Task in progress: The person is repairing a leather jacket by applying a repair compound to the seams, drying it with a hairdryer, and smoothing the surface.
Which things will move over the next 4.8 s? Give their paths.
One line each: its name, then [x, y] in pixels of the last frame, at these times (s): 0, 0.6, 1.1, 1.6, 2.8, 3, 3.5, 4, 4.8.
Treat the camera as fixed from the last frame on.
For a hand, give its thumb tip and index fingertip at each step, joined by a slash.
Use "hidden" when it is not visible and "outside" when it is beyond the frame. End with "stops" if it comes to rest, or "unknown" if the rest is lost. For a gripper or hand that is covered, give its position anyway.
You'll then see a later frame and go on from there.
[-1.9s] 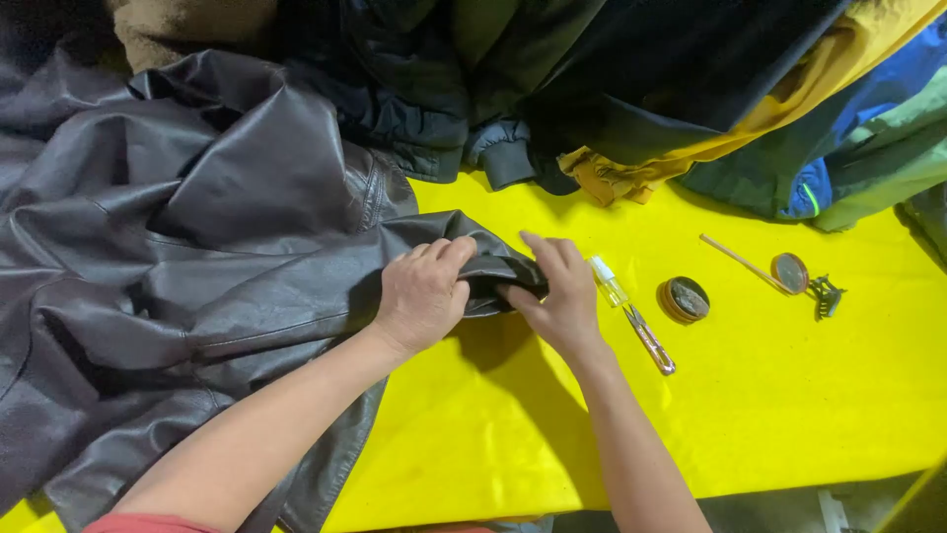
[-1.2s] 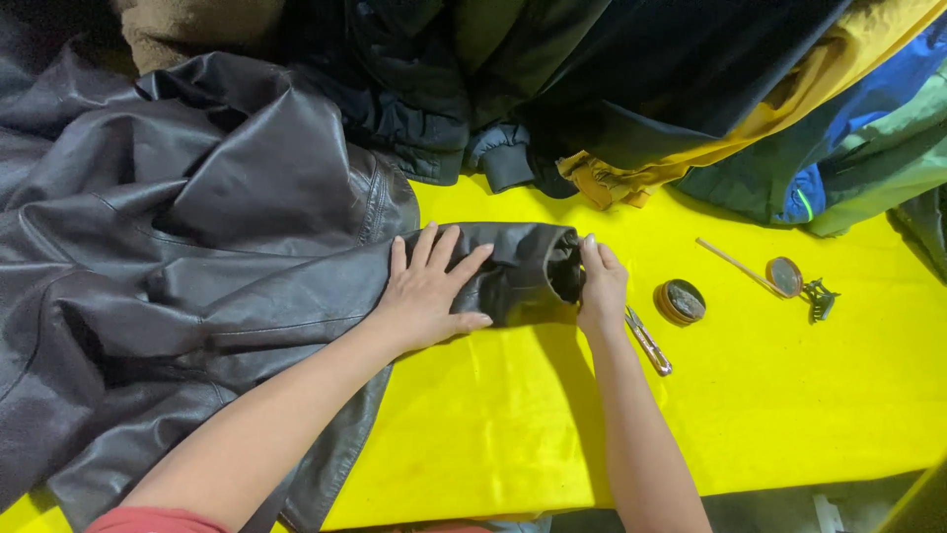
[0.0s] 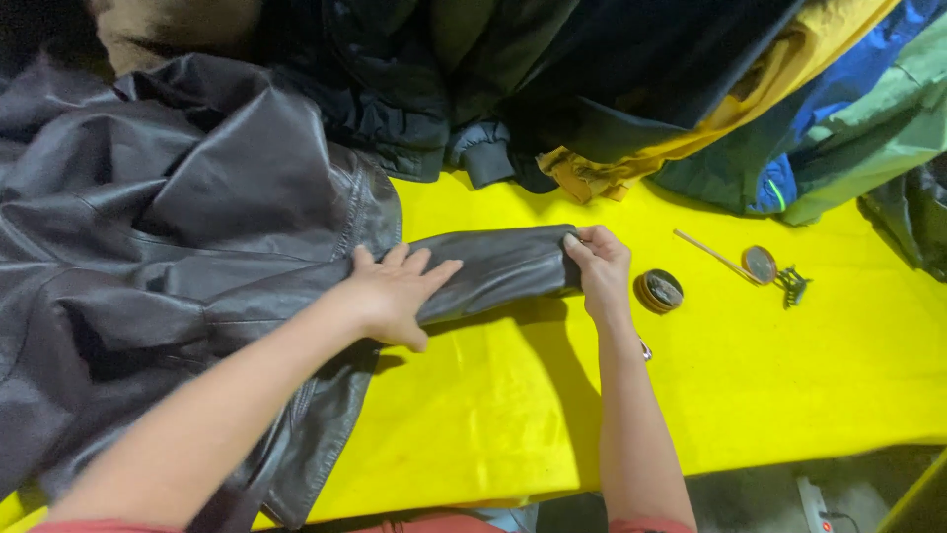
dark brown leather jacket: [192, 266] [175, 271] [176, 265] [172, 275] [188, 267] [176, 277] [196, 264] [182, 279] [187, 280]
left hand: [420, 348]/[454, 264] [263, 352]/[282, 325] [276, 315]/[308, 267] [327, 382]/[325, 311] [323, 387]/[337, 336] [323, 387]/[339, 334] [324, 373]/[334, 332] [491, 262]/[468, 283] [439, 277]/[437, 254]
right hand: [572, 237]/[570, 236] [619, 224]/[619, 215] [540, 238]/[545, 231] [485, 270]/[512, 241] [498, 332]/[528, 300] [417, 343]/[426, 293] [573, 333]/[587, 317] [484, 347]/[477, 348] [540, 312]/[532, 285]

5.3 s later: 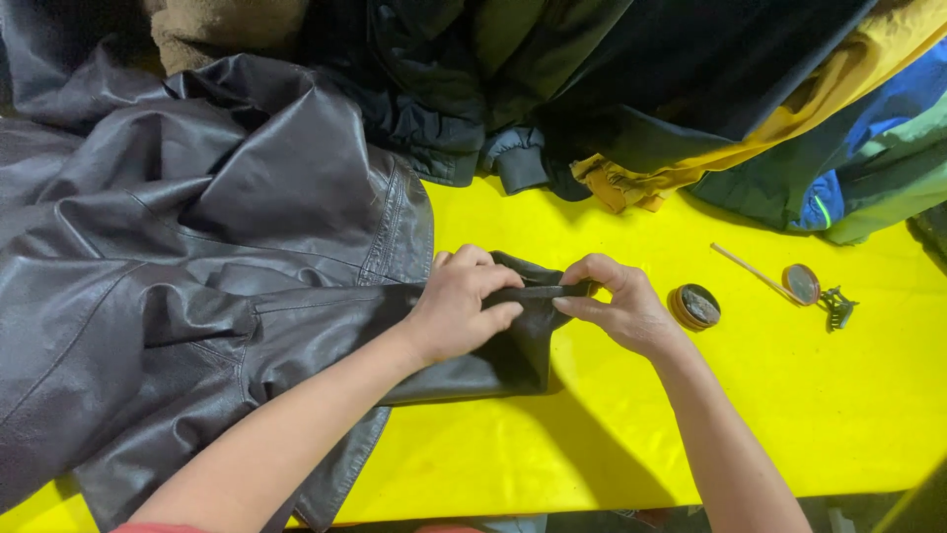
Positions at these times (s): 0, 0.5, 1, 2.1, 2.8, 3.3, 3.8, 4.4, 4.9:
left hand: [515, 311]/[519, 288] [498, 301]/[504, 305] [486, 315]/[490, 315] [483, 281]/[494, 289] [485, 300]/[482, 297] [489, 319]/[473, 305] [496, 313]/[492, 316] [504, 315]/[500, 295] [481, 277]/[483, 278]
right hand: [564, 305]/[557, 286] [561, 303]/[552, 294] [557, 351]/[552, 339] [533, 280]/[536, 283] [502, 299]/[514, 279] [534, 296]/[523, 282] [543, 291]/[532, 274] [513, 295]/[497, 264] [509, 358]/[495, 324]

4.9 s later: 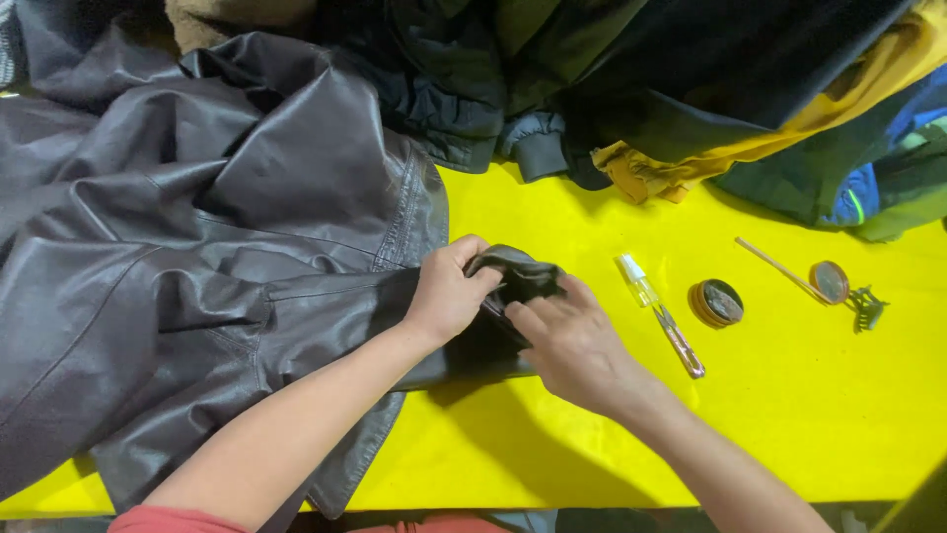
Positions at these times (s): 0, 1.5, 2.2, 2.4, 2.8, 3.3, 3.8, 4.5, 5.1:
dark brown leather jacket: [243, 261] [241, 262] [239, 262] [237, 262] [237, 262] [243, 260] [242, 259] [217, 268] [198, 272]
left hand: [498, 268]/[500, 269] [480, 285]/[478, 242] [466, 274]/[475, 272] [492, 295]/[482, 277] [473, 278]/[472, 275] [504, 241]/[493, 215] [493, 337]/[483, 268] [222, 318]/[205, 312] [250, 328]/[249, 319]
right hand: [523, 351]/[510, 316] [544, 335]/[527, 321] [536, 336]/[531, 342] [539, 323]/[517, 327] [522, 350]/[508, 350] [590, 266]/[584, 256] [547, 282]/[560, 232] [519, 278]/[533, 235] [371, 337]/[368, 281]

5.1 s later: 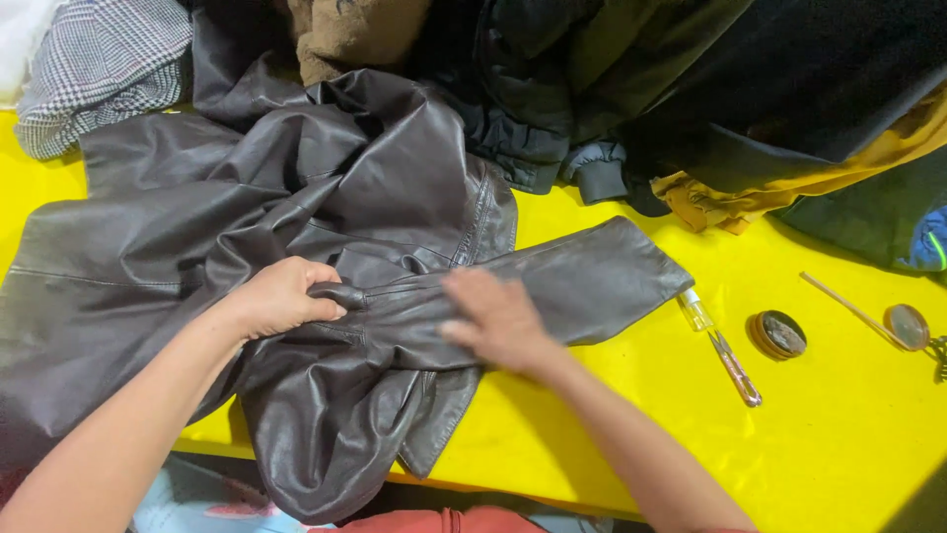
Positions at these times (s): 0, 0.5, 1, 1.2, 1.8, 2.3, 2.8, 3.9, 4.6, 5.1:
dark brown leather jacket: [311, 259] [312, 261] [310, 262] [312, 258] [324, 248] [328, 251] [328, 243] [322, 259] stops
small clear spray bottle with white top: [695, 309] [695, 309] [695, 309] [695, 309] [695, 309] [695, 309] [695, 309] [686, 290] [542, 306] [672, 286]
left hand: [344, 311]/[343, 304] [361, 297]/[354, 303] [358, 307]/[350, 304] [356, 312]/[352, 301] [313, 357]/[344, 342] [441, 368]/[451, 310] [441, 361]/[454, 328] [423, 350]/[453, 337] [428, 353]/[461, 346] [427, 351]/[460, 343]
right hand: [443, 330]/[444, 281] [439, 348]/[438, 298] [604, 225]/[629, 218] [612, 223]/[641, 217] [648, 287]/[652, 277] [539, 307]/[553, 266] [503, 322]/[505, 278] [687, 303]/[693, 273] [532, 317]/[521, 282] [655, 295]/[669, 250]

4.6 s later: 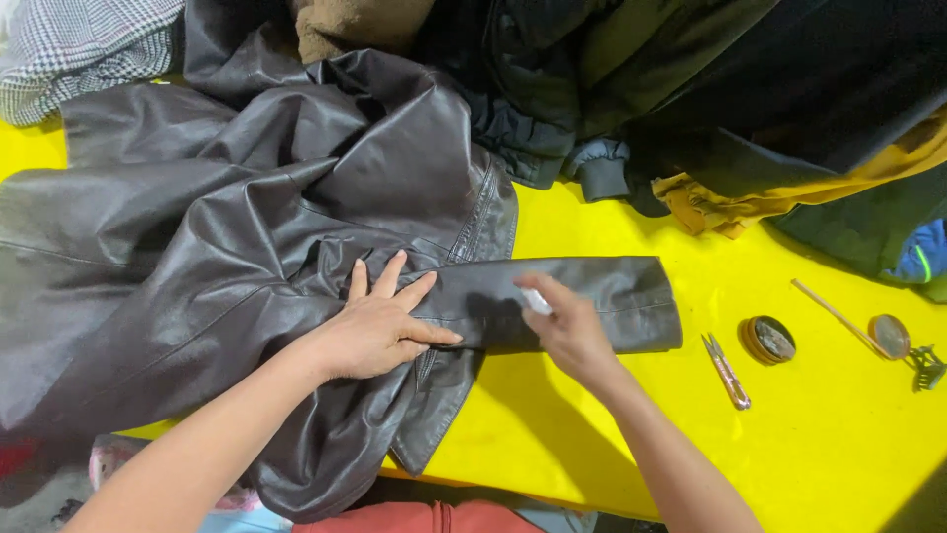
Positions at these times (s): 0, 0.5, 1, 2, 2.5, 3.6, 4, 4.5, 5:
small clear spray bottle with white top: [540, 305] [670, 290] [675, 282] [606, 310] [651, 282] [566, 294] [654, 273] [675, 282] [678, 275]
left hand: [422, 347]/[456, 342] [420, 345]/[454, 338] [423, 345]/[455, 339] [433, 355]/[456, 334] [387, 313]/[371, 320] [381, 307]/[377, 316] [376, 304]/[374, 315] [373, 302]/[371, 302] [285, 344]/[283, 291]
right hand: [528, 314]/[519, 279] [652, 298]/[668, 254] [656, 277]/[662, 272] [588, 315]/[596, 285] [633, 277]/[635, 268] [549, 298]/[547, 264] [641, 272]/[651, 252] [658, 275]/[667, 265] [651, 288]/[664, 258]

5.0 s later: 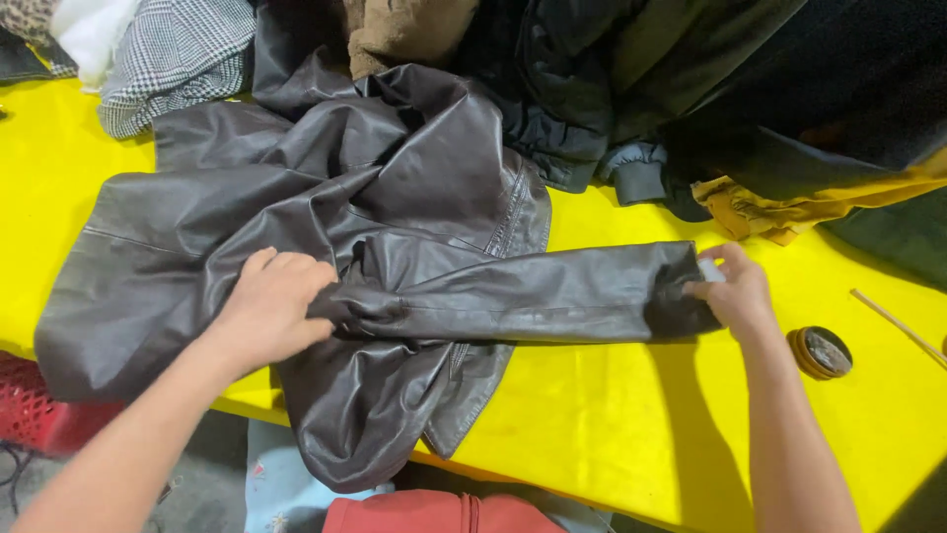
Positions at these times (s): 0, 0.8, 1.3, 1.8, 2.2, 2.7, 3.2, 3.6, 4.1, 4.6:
dark brown leather jacket: [348, 247] [349, 247] [343, 244] [342, 241] [339, 240] [345, 242] [347, 224] [349, 217] [342, 223] [352, 218]
small clear spray bottle with white top: [713, 275] [736, 346] [686, 297] [639, 268] [619, 283] [742, 364] [549, 366] [523, 366] [512, 348] [590, 285]
left hand: [329, 328]/[329, 280] [300, 356]/[331, 328] [440, 335]/[440, 255] [442, 346]/[437, 261] [440, 343]/[435, 260] [421, 365]/[443, 312] [365, 261]/[373, 246] [371, 270]/[392, 240] [518, 228]/[529, 231] [501, 233]/[527, 221]
right hand: [685, 289]/[700, 259] [720, 364]/[706, 347] [675, 297]/[689, 289] [626, 279]/[643, 222] [605, 286]/[611, 245] [708, 369]/[716, 361] [553, 364]/[541, 335] [542, 370]/[516, 332] [525, 339]/[518, 338] [582, 282]/[584, 279]

